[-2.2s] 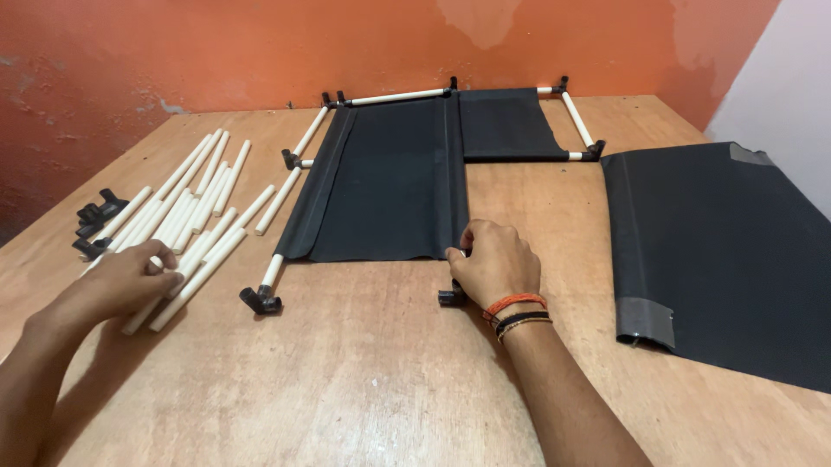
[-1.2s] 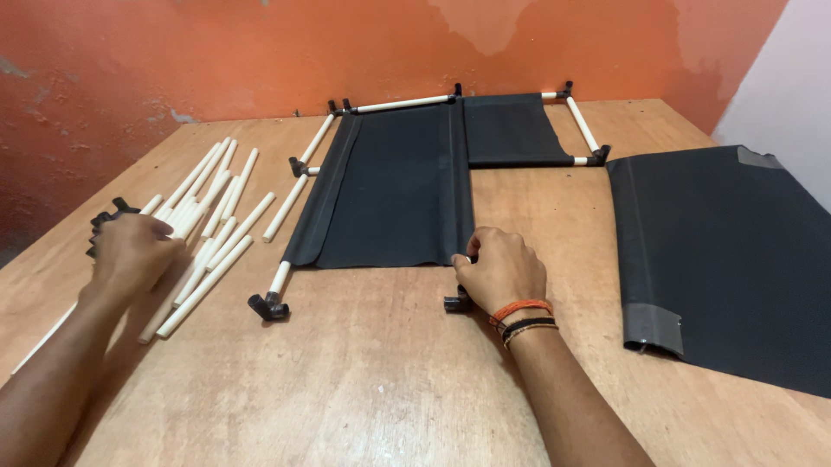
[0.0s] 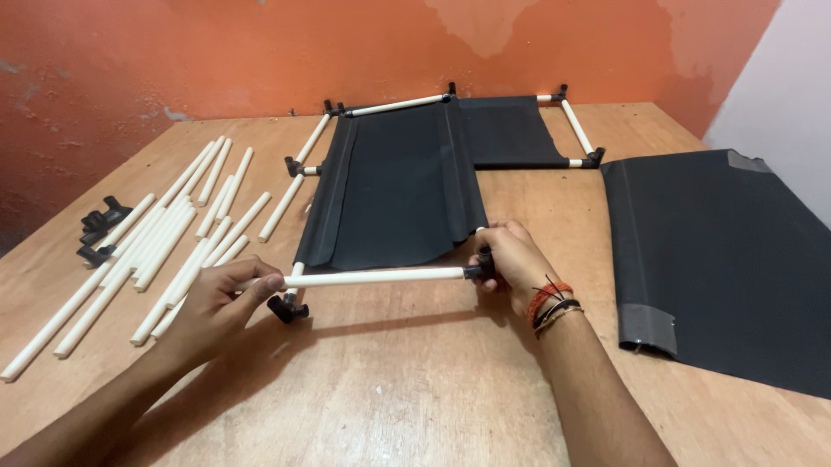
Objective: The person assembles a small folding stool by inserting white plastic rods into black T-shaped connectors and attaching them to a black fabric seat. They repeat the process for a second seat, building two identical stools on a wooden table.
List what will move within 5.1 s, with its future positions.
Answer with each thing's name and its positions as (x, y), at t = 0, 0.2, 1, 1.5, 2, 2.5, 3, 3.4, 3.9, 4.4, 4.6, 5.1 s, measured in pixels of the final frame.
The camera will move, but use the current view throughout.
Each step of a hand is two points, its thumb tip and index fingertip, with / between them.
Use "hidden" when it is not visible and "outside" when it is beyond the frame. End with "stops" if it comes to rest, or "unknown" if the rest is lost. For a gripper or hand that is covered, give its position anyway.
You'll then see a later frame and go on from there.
short white plastic rod: (366, 276) (365, 272) (373, 276) (375, 279) (381, 283) (376, 283) (380, 282) (392, 275) (401, 274) (409, 275) (408, 275) (419, 272)
left hand: (278, 281)/(285, 291) (280, 281)/(290, 293) (284, 283)/(296, 302) (297, 302)/(297, 286) (301, 300)/(310, 304) (302, 303)/(308, 298) (303, 301)/(307, 291) (314, 288)/(309, 282) (338, 307)/(328, 290) (346, 283)/(340, 298) (352, 309)/(338, 292) (352, 276)/(351, 297)
right hand: (482, 237)/(479, 230) (484, 234)/(480, 228) (488, 238)/(478, 231) (488, 225)/(472, 216) (481, 247)/(465, 228) (482, 246)/(466, 224) (486, 247)/(467, 224) (489, 245)/(477, 218) (498, 244)/(485, 218) (503, 248)/(489, 220) (503, 248)/(492, 219) (511, 237)/(494, 219)

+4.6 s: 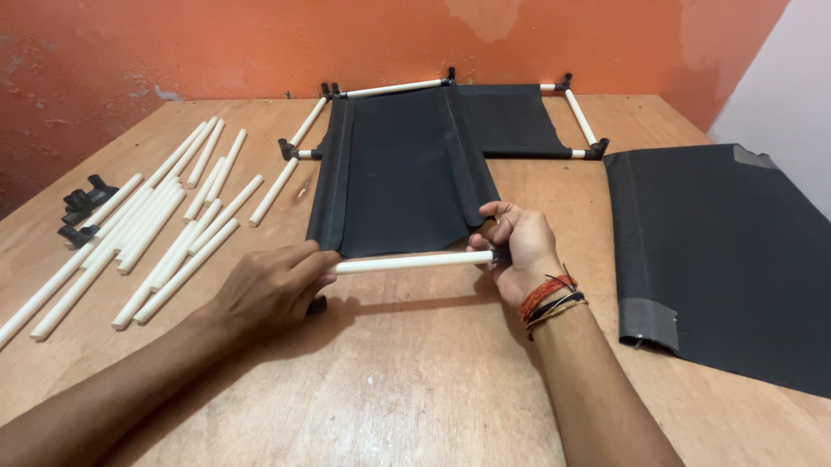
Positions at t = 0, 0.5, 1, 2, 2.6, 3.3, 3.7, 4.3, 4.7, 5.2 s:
short white plastic rod: (401, 262) (413, 260) (404, 275) (401, 284) (397, 284) (397, 283) (393, 272) (396, 281) stops
left hand: (343, 295)/(330, 277) (344, 262)/(343, 283) (339, 275)/(341, 279) (315, 317)/(314, 291) (290, 305)/(293, 293) (285, 299)/(294, 287) (282, 291)/(283, 277) (288, 296)/(286, 284) (291, 296)/(288, 280) (280, 292)/(292, 276)
right hand: (499, 236)/(488, 207) (507, 226)/(491, 207) (464, 216)/(489, 194) (361, 293)/(381, 294) (364, 290)/(379, 293) (367, 289)/(380, 294) (347, 284)/(369, 285) (347, 287)/(377, 294) (338, 291)/(366, 288) (342, 291)/(376, 295)

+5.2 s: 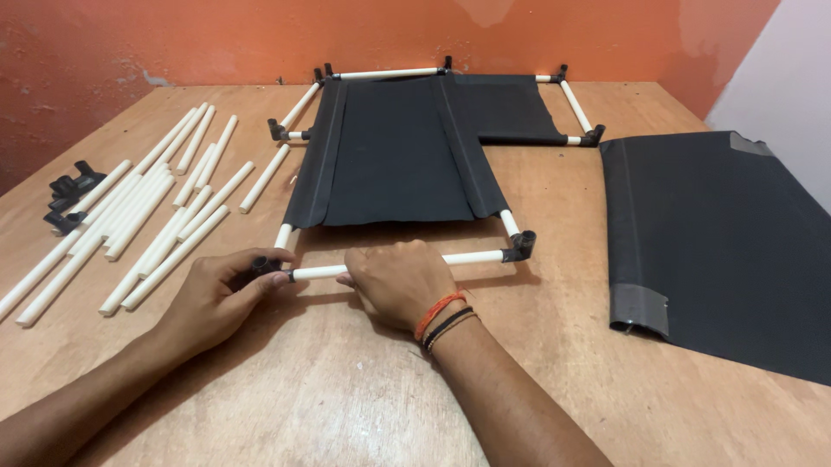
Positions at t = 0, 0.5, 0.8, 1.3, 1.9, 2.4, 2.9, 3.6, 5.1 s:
black fabric seat with rod frame: (392, 154) (393, 157) (394, 157) (392, 157) (389, 157) (386, 157) (391, 153) (371, 155) (413, 103)
short white plastic rod: (397, 265) (394, 270) (392, 268) (390, 272) (381, 265) (377, 270) (396, 257) (483, 297) (566, 113)
left hand: (278, 278)/(289, 262) (281, 275)/(290, 270) (283, 273)/(292, 267) (299, 281)/(291, 263) (402, 275)/(387, 276) (400, 269)/(380, 281) (340, 206)/(337, 202) (263, 150)/(276, 156) (418, 110)/(418, 122)
right hand: (340, 277)/(373, 281) (330, 272)/(363, 285) (419, 230)/(439, 212) (490, 251)/(477, 214) (465, 226)/(468, 247) (462, 232)/(464, 254) (496, 221)/(498, 192) (572, 190)/(548, 177) (602, 173)/(608, 187)

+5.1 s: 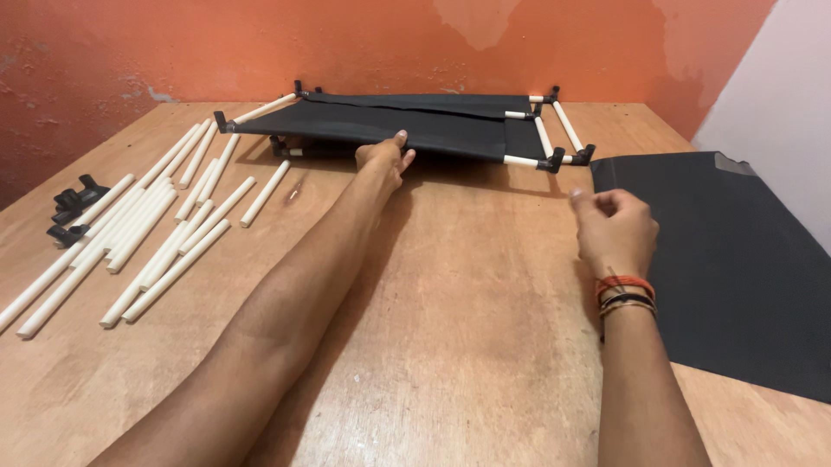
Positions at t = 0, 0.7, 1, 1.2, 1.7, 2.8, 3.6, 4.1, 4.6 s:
black fabric sheet with taped corners: (714, 259) (698, 263) (592, 293) (532, 294) (523, 299) (378, 312) (385, 251) (389, 244) (396, 239)
long white plastic rod: (64, 262) (64, 262) (64, 262) (64, 262) (64, 262) (64, 262) (64, 262) (23, 276) (24, 283)
left hand: (403, 131)/(404, 142) (405, 144)/(409, 140) (387, 177)/(389, 180) (391, 215)/(391, 212) (374, 301)/(383, 268) (233, 228)/(231, 200) (260, 339)/(284, 299) (89, 216)/(85, 202) (44, 260)/(44, 252)
right hand: (579, 196)/(586, 210) (598, 253)/(615, 245) (491, 226)/(506, 201) (426, 215)/(445, 189) (471, 295)/(502, 261) (524, 264)/(549, 262) (514, 259)/(546, 254) (362, 288)/(368, 244) (384, 298)/(375, 294)

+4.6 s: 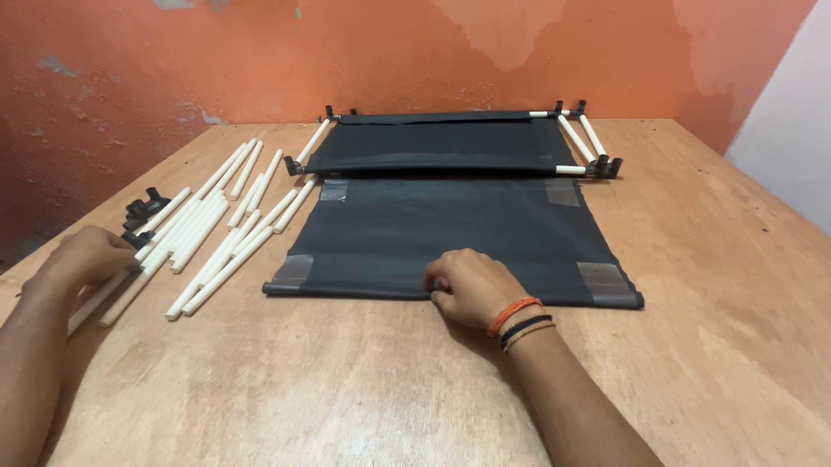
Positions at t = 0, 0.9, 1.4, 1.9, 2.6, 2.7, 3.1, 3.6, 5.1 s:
black fabric sheet with taped corners: (451, 236) (451, 233) (456, 235) (457, 232) (458, 233) (458, 233) (459, 237) (468, 238) (482, 244)
long white plastic rod: (119, 279) (108, 181) (138, 197) (144, 202) (147, 209) (147, 208) (158, 213) (182, 235) (297, 259)
left hand: (133, 259)/(132, 253) (122, 181)/(129, 182) (171, 212)/(177, 212) (175, 213)/(180, 213) (185, 220)/(190, 220) (191, 221)/(195, 222) (222, 237)/(231, 235) (103, 244)/(124, 237) (150, 234)/(104, 222)
right hand: (441, 291)/(431, 287) (457, 291)/(445, 288) (461, 286)/(454, 289) (461, 286)/(455, 289) (383, 297)/(408, 271) (354, 297)/(379, 269) (291, 282)/(315, 276) (313, 278)/(327, 276) (336, 275)/(340, 282)

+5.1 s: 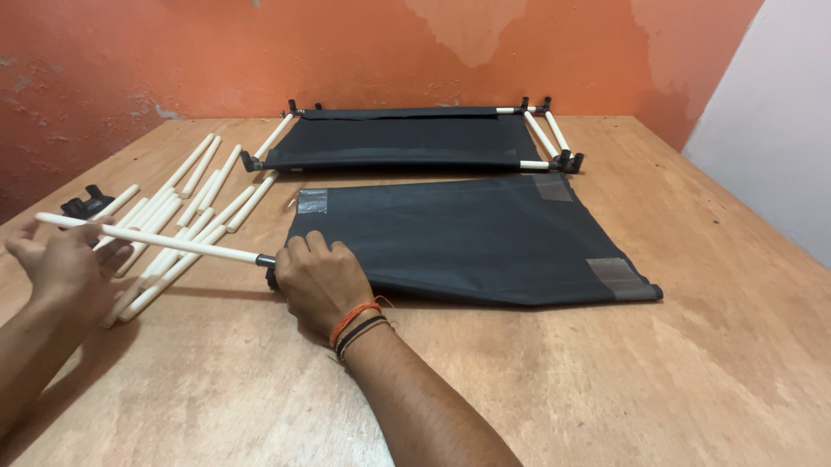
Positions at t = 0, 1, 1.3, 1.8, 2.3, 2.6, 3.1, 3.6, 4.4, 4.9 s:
black fabric sheet with taped corners: (448, 240) (462, 239) (461, 237) (457, 236) (447, 241) (446, 247) (441, 246) (449, 254) (450, 255) (463, 280)
long white plastic rod: (260, 258) (387, 273) (428, 275) (463, 281) (468, 301) (469, 309) (452, 308) (461, 321) (461, 321) (478, 351)
long white plastic rod: (98, 264) (98, 264) (98, 264) (98, 264) (98, 264) (98, 264) (90, 265) (96, 265) (136, 182) (105, 127)
left hand: (96, 233)/(43, 220) (165, 249)/(171, 249) (192, 250)/(202, 259) (230, 273)/(238, 270) (255, 299)/(259, 295) (243, 314)/(241, 310) (111, 257)/(98, 247) (106, 277)/(92, 266) (102, 220)/(121, 232) (204, 205)/(212, 202)
right hand: (299, 273)/(303, 281) (303, 261)/(311, 272) (302, 260)/(310, 273) (292, 272)/(296, 277) (279, 311)/(294, 287) (303, 327)/(322, 300) (311, 327)/(327, 305) (293, 322)/(337, 300) (335, 288)/(347, 263) (297, 309)/(344, 281)

